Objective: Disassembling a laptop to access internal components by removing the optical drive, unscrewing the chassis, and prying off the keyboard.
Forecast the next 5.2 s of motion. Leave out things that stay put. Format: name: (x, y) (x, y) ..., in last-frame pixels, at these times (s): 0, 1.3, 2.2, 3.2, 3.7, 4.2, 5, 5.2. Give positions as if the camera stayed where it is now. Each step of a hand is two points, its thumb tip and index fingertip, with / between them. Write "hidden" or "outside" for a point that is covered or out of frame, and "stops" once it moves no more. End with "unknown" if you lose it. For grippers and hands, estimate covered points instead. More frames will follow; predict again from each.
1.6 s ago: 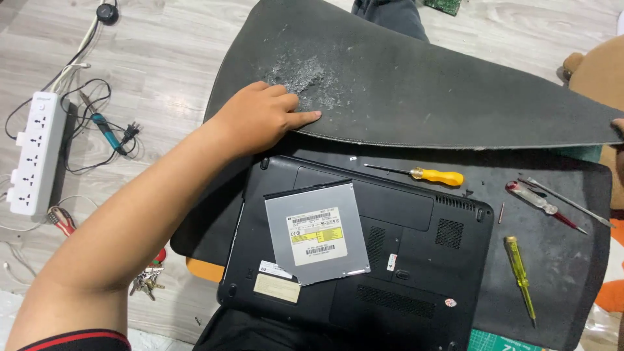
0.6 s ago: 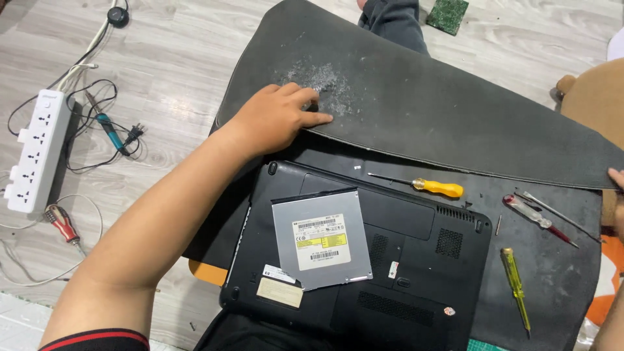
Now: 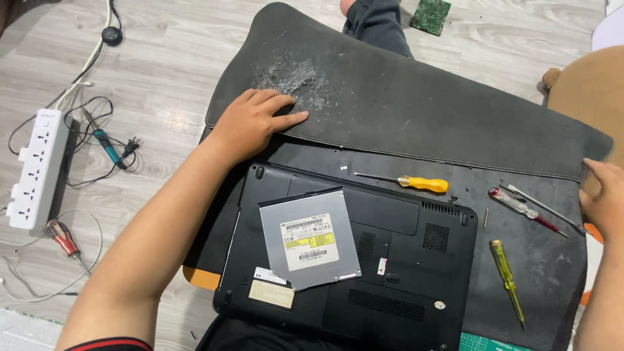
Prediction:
dark grey desk mat with worn patch: (400, 109) (410, 110) (387, 123) stops
silver optical drive: (309, 239) (309, 239) (309, 239) (321, 244) (334, 256) stops
left hand: (276, 122)/(303, 110) (263, 134)/(285, 120) (323, 262)/(334, 226) (335, 295)/(343, 252) (327, 309)/(351, 267) stops
right hand: (580, 189)/(588, 164) (609, 198)/(608, 179) (431, 295)/(430, 274) (424, 289)/(423, 280) (380, 307)/(379, 295) (381, 312)/(382, 300) (379, 314)/(376, 304) (377, 317)/(376, 309)

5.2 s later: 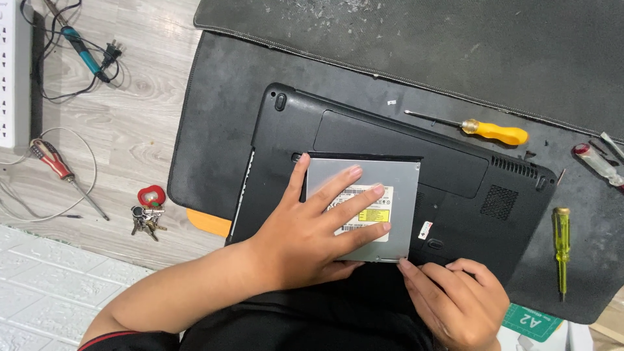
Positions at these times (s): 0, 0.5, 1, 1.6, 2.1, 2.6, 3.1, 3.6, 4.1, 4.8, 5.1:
silver optical drive: (361, 208) (363, 209) (362, 208) (364, 210) (365, 211) (364, 210) (362, 210) (359, 210) (361, 229) (280, 221) (286, 210)
black precision screwdriver with blue cap: hidden hidden hidden hidden hidden hidden hidden hidden hidden (402, 279) (386, 230)
left hand: (353, 267)/(387, 226) (355, 268)/(386, 228) (356, 268)/(386, 227) (357, 268)/(384, 228) (359, 266)/(385, 228) (353, 267)/(384, 227) (356, 267)/(384, 229) (356, 263)/(381, 225) (332, 280)/(389, 187) (287, 288)/(265, 144) (309, 289)/(263, 141)
right hand: (407, 274)/(407, 268) (412, 268)/(418, 263) (409, 271)/(413, 263) (421, 271)/(419, 260) (424, 279)/(423, 261) (416, 283)/(415, 267) (416, 280)/(416, 266) (415, 285)/(410, 262) (439, 270)/(445, 250) (360, 290)/(355, 215) (342, 236)/(320, 223)

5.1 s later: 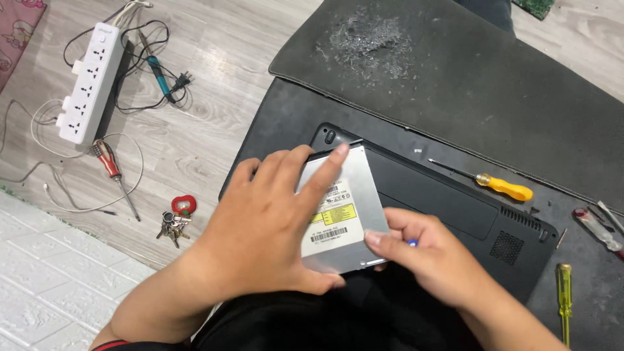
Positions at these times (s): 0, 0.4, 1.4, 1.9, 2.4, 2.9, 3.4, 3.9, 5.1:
silver optical drive: (331, 212) (341, 210) (356, 252) (369, 250) (362, 244) (343, 252) (284, 209) (331, 208) (309, 153)
black precision screwdriver with blue cap: (411, 243) (449, 233) (463, 272) (476, 296) (482, 301) (460, 259) (422, 252) (442, 252) (487, 243)
left hand: (343, 280)/(338, 146) (252, 188)/(283, 164) (298, 235)/(288, 248) (297, 238)/(321, 234) (271, 222)/(312, 227) (289, 255)/(292, 263) (232, 229)/(232, 227) (280, 228)/(287, 206) (266, 180)/(270, 179)
right hand: (374, 242)/(353, 232) (402, 239)/(384, 227) (419, 273)/(400, 236) (433, 279)/(418, 247) (422, 282)/(421, 245) (411, 257)/(395, 222) (381, 248)/(366, 207) (405, 239)/(411, 183) (439, 238)/(438, 214)

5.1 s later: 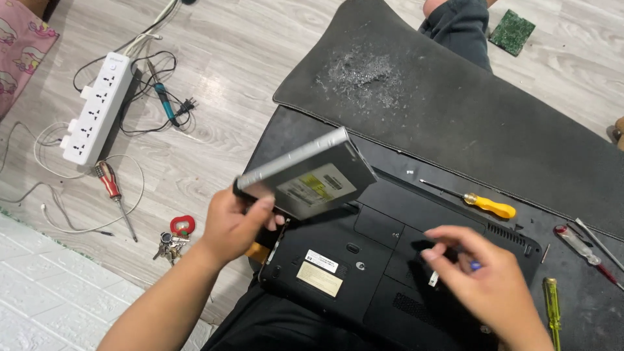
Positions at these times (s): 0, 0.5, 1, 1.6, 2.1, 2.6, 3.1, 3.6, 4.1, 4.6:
silver optical drive: (309, 178) (327, 234) (367, 300) (373, 292) (373, 294) (388, 293) (382, 296) stops
black precision screwdriver with blue cap: (473, 264) (464, 269) (457, 273) (461, 305) (469, 310) (528, 328) (478, 279) (468, 277) (470, 282) (474, 292)
left hand: (268, 203)/(272, 202) (287, 229)/(296, 233) (334, 284)/(326, 294) (339, 275)/(333, 243) (338, 280)/(334, 234) (389, 300)/(402, 278) (395, 312)/(419, 277) stops
right hand: (429, 259)/(428, 237) (401, 243)/(400, 238) (433, 264)/(431, 257) (432, 286)/(433, 279) (434, 293)/(438, 276) (553, 332)/(554, 311) (520, 273)/(513, 270) (506, 272)/(496, 269) (509, 282)/(503, 277) (505, 298)/(504, 292)

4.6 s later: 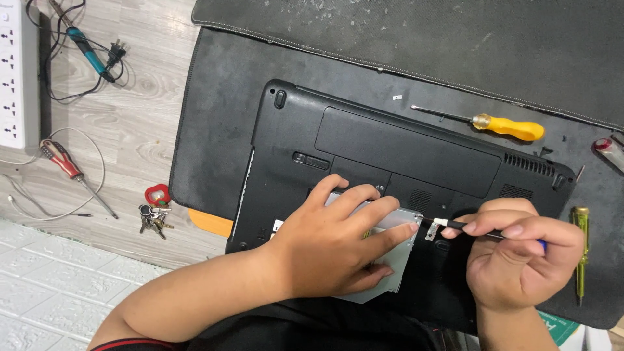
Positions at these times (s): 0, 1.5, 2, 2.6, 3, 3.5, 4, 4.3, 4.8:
black precision screwdriver with blue cap: (483, 231) (476, 242) (465, 250) (461, 252) (462, 254) (462, 252) (467, 247) (476, 247) (475, 243)
right hand: (525, 237)/(524, 227) (509, 254)/(513, 239) (458, 264)/(479, 272) (456, 258)/(480, 279) (454, 263)/(476, 279) (460, 257)/(480, 272) (473, 263)/(485, 275) (515, 261)/(511, 253) (509, 256)/(506, 244)

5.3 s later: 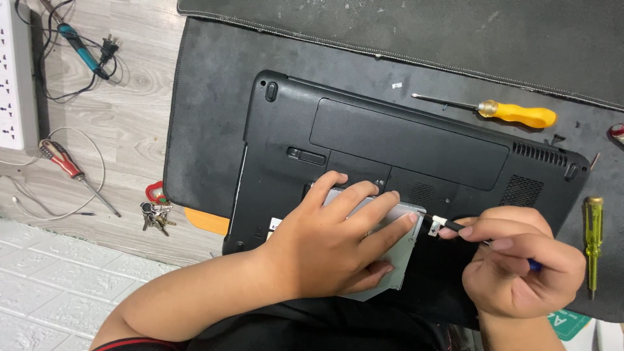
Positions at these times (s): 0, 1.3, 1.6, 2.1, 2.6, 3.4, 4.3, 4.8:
silver optical drive: (368, 248) (368, 248) (368, 247) (369, 247) (369, 250) (356, 270) (360, 265) (363, 265)
black precision screwdriver with blue cap: (479, 238) (476, 242) (475, 242) (467, 246) hidden hidden hidden hidden
left hand: (387, 260)/(411, 214) (388, 261)/(411, 213) (388, 260)/(410, 213) (388, 261)/(410, 214) (390, 261)/(412, 215) (419, 248)/(423, 229) (406, 233)/(450, 241) (420, 234)/(443, 236)
right hand: (514, 246)/(501, 248) (511, 241)/(497, 260) (494, 253)/(493, 259) (463, 262)/(489, 266) (468, 255)/(442, 217) (436, 225)/(465, 221) (481, 281)/(455, 256) (477, 302)/(445, 257)

